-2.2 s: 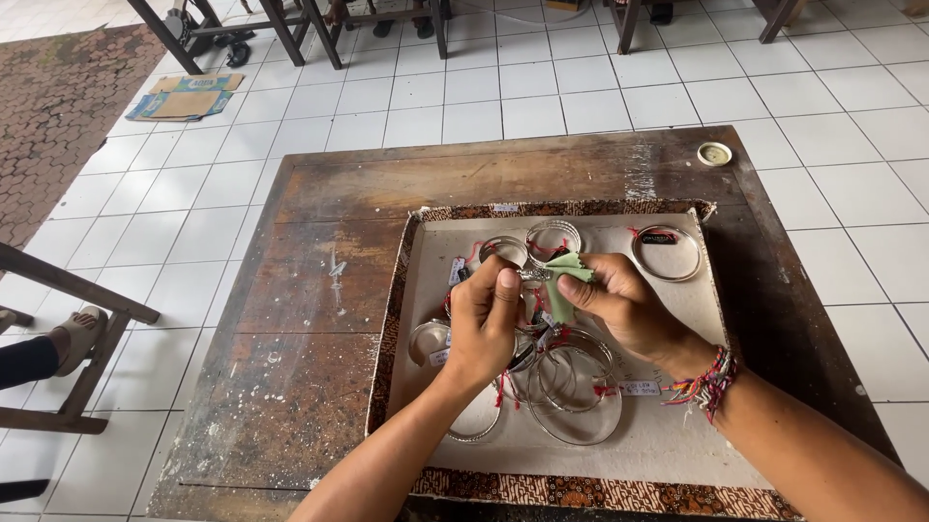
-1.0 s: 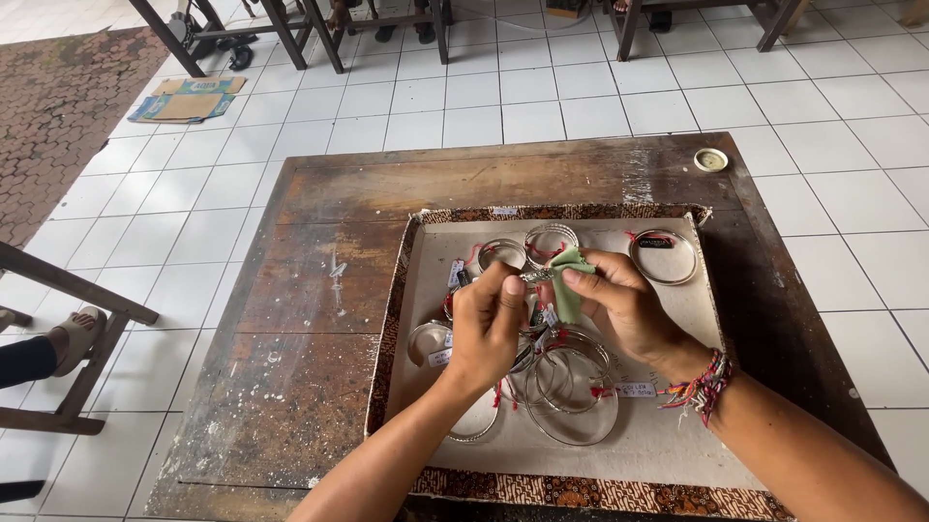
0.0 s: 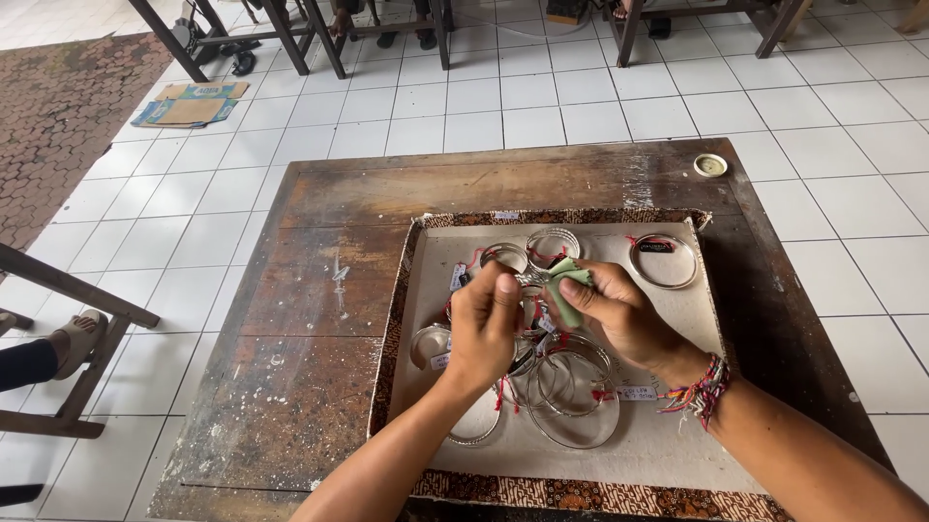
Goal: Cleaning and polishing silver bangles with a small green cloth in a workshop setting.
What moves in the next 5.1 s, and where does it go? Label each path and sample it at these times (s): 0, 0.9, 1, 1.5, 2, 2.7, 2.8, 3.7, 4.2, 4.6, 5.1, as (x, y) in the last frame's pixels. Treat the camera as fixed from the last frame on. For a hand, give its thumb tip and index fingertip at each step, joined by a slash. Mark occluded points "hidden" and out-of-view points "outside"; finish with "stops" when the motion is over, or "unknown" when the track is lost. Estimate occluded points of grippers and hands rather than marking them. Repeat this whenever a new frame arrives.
patterned silver bangle: (533, 290) (532, 292) (532, 292) (535, 295) (530, 293) (543, 296) (532, 292) (529, 287) (532, 290) (538, 290) (552, 291)
left hand: (507, 276)/(522, 309) (502, 281)/(521, 307) (505, 284)/(523, 306) (511, 283)/(523, 314) (508, 280)/(529, 307) (525, 295)/(532, 320) (507, 278)/(524, 309) (499, 273)/(520, 304) (504, 276)/(524, 308) (521, 286)/(541, 298) (540, 300)/(540, 314)
right hand: (556, 277)/(552, 307) (566, 274)/(553, 301) (566, 277)/(555, 300) (555, 280)/(551, 315) (555, 281)/(550, 313) (563, 268)/(565, 308) (557, 276)/(557, 312) (556, 274)/(557, 315) (556, 273)/(558, 315) (557, 261)/(545, 294) (568, 262)/(561, 296)

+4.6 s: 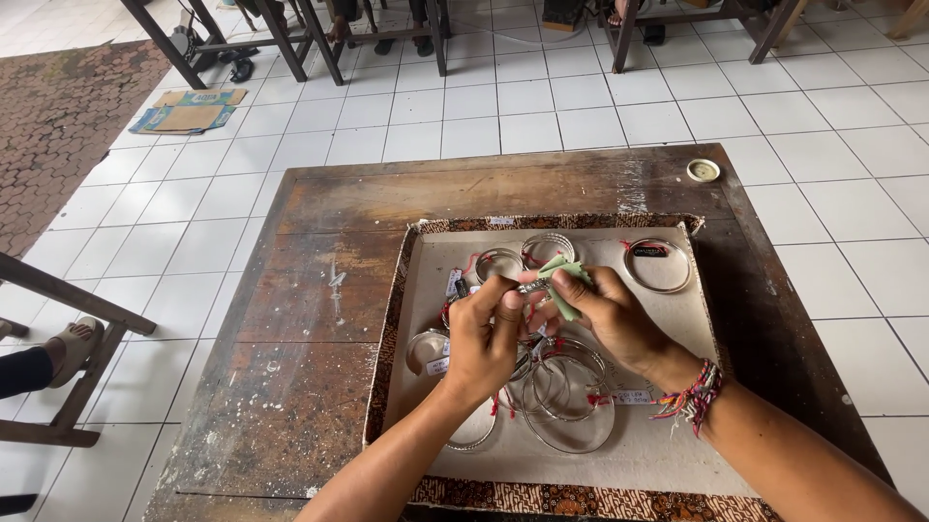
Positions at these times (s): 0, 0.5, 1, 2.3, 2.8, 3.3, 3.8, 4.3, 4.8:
left hand: (515, 291)/(535, 303) (534, 304)/(535, 319) (553, 319)/(547, 329) (496, 279)/(512, 310) (505, 284)/(515, 308) (516, 297)/(524, 314) (518, 297)/(526, 313) (530, 305)/(536, 319) (534, 305)/(538, 318)
right hand: (550, 266)/(539, 299) (562, 266)/(556, 300) (566, 257)/(567, 285) (549, 281)/(538, 324) (551, 275)/(543, 319) stops

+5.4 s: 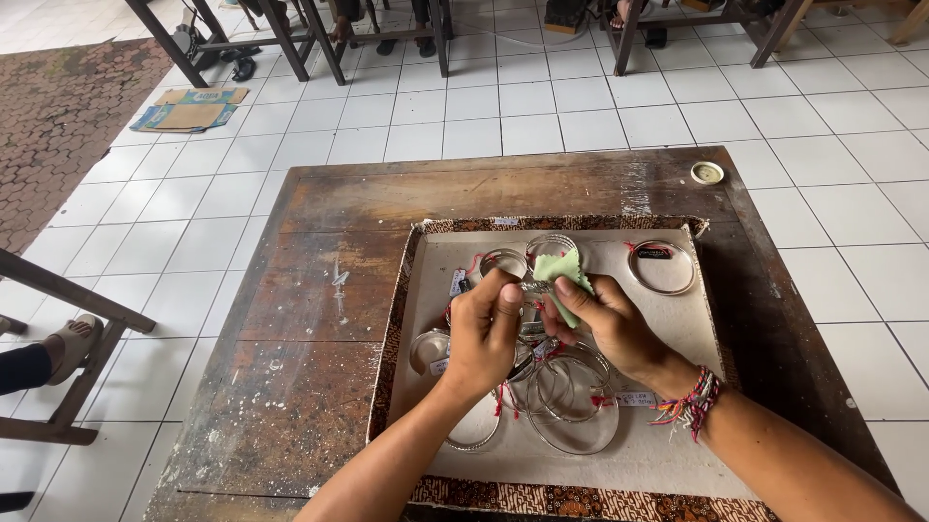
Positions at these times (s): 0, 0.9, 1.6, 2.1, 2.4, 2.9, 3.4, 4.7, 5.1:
patterned silver bangle: (534, 297) (528, 292) (533, 297) (552, 303) (529, 298) (559, 310) (546, 302) (527, 289) (536, 303)
left hand: (510, 284)/(521, 311) (500, 279)/(517, 309) (511, 292)/(527, 307) (544, 304)/(544, 316) (508, 284)/(524, 303) (545, 315)/(543, 328) (530, 306)/(535, 315) (496, 277)/(515, 307) (514, 295)/(531, 311)
right hand: (554, 277)/(542, 317) (552, 280)/(541, 323) (554, 278)/(543, 317) (563, 271)/(556, 311) (559, 273)/(543, 306) (565, 271)/(559, 301) (557, 272)/(548, 311) (561, 270)/(547, 310) (562, 275)/(550, 300)

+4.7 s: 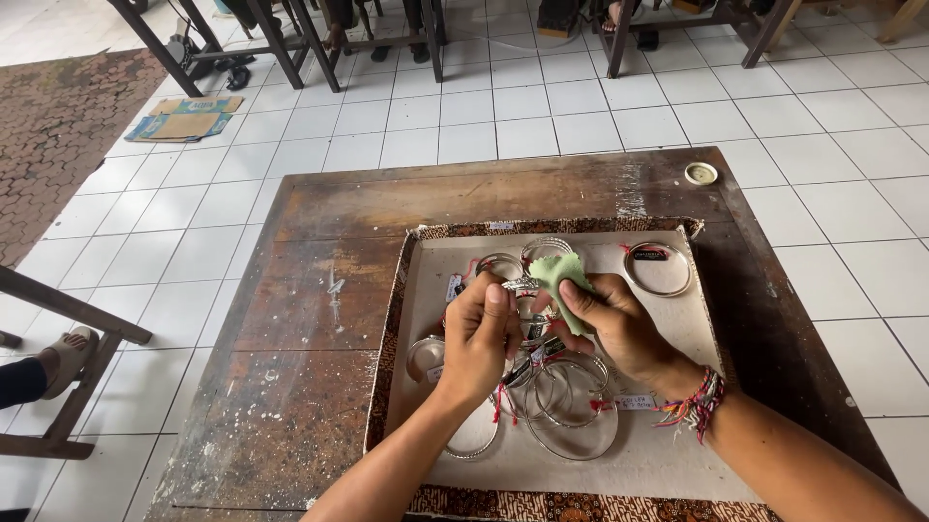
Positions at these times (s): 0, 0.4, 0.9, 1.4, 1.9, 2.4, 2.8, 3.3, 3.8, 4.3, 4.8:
small green polishing cloth: (560, 278) (564, 292) (564, 283) (564, 284) (570, 315) (567, 329) (560, 320) (560, 324) (560, 331) (577, 332) (567, 332)
patterned silver bangle: (524, 296) (533, 309) (519, 297) (526, 300) (547, 334) (556, 373) (555, 367) (550, 361) (555, 369) (533, 350) (539, 336)
left hand: (493, 284)/(513, 313) (511, 301)/(529, 318) (485, 281)/(509, 310) (498, 283)/(520, 311) (534, 298)/(546, 333) (544, 306)/(551, 350) (529, 301)/(538, 336) (535, 301)/(547, 349) (542, 309)/(541, 346) (503, 311)/(531, 328) (515, 299)/(535, 334)
right hand: (557, 276)/(544, 316) (559, 281)/(547, 306) (554, 295)/(551, 322) (551, 297)/(545, 317) (557, 327)/(572, 331) (557, 346)/(573, 340) (544, 337)/(564, 339) (557, 340)/(556, 341) (546, 355)/(564, 355) (572, 342)/(554, 331) (580, 322)/(574, 319)

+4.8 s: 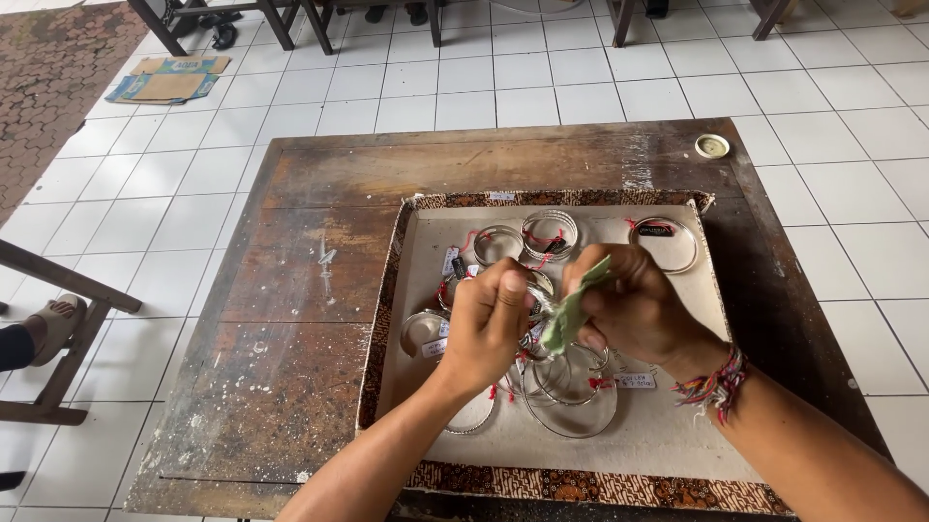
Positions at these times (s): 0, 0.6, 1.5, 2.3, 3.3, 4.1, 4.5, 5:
small green polishing cloth: (570, 309) (560, 279) (570, 292) (600, 277) (580, 286) (542, 269) (544, 265) (529, 269)
patterned silver bangle: (540, 312) (531, 276) (544, 321) (558, 282) (549, 293) (540, 297) (554, 295) (544, 298)
left hand: (516, 273)/(535, 309) (515, 268)/(532, 302) (540, 291)/(531, 330) (527, 275)/(545, 301) (545, 299)/(559, 308) (530, 284)/(538, 300) (555, 298)/(560, 319) (553, 296)/(563, 325)
right hand: (585, 298)/(578, 295) (563, 265)/(562, 268) (553, 306)/(560, 312) (588, 276)/(607, 300) (576, 293)/(569, 292) (556, 280)/(551, 271) (571, 259)/(557, 260) (550, 282)/(545, 277)

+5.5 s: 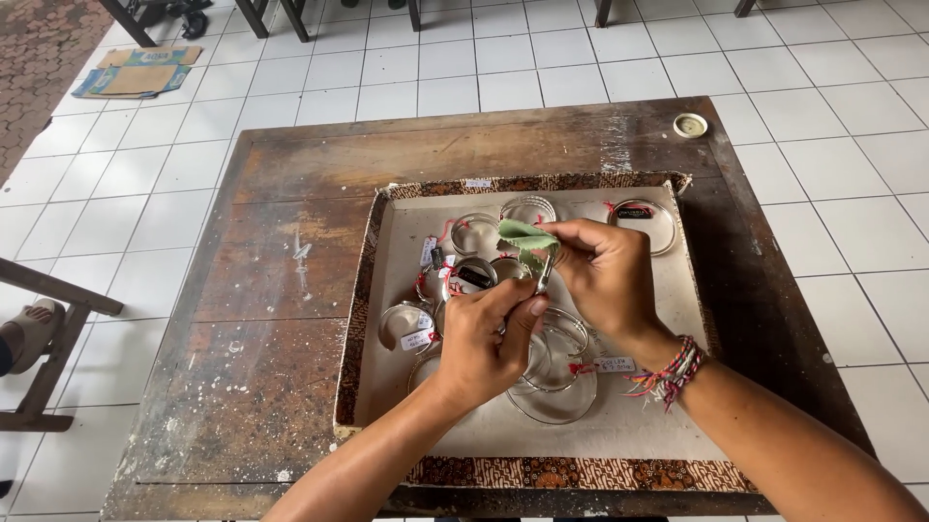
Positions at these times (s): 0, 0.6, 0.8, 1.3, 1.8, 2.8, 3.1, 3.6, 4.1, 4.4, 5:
small green polishing cloth: (525, 236) (529, 244) (506, 263) (510, 264) (530, 240) (527, 253) (529, 236) (516, 258) (526, 234) (519, 254) (523, 250)
patterned silver bangle: (543, 280) (533, 273) (525, 288) (529, 289) (538, 275) (534, 282) (539, 268) (533, 283) (545, 263) (537, 278) (538, 276)
left hand: (539, 298)/(543, 308) (531, 282)/(549, 303) (528, 281)/(544, 305) (531, 284)/(546, 303) (538, 287)/(552, 304) (535, 287)/(546, 307) (543, 290)/(552, 297) (537, 285)/(545, 310) (539, 293)/(550, 305) (535, 282)/(545, 309) (535, 286)/(548, 301)
right hand: (541, 240)/(538, 230) (542, 246)/(532, 240) (529, 278)/(518, 264) (545, 258)/(522, 262) (554, 237)/(545, 231) (551, 244)/(535, 240) (552, 238)/(542, 222) (543, 255)/(521, 256) (544, 244)/(537, 237) (540, 257)/(519, 246) (551, 248)/(532, 241)

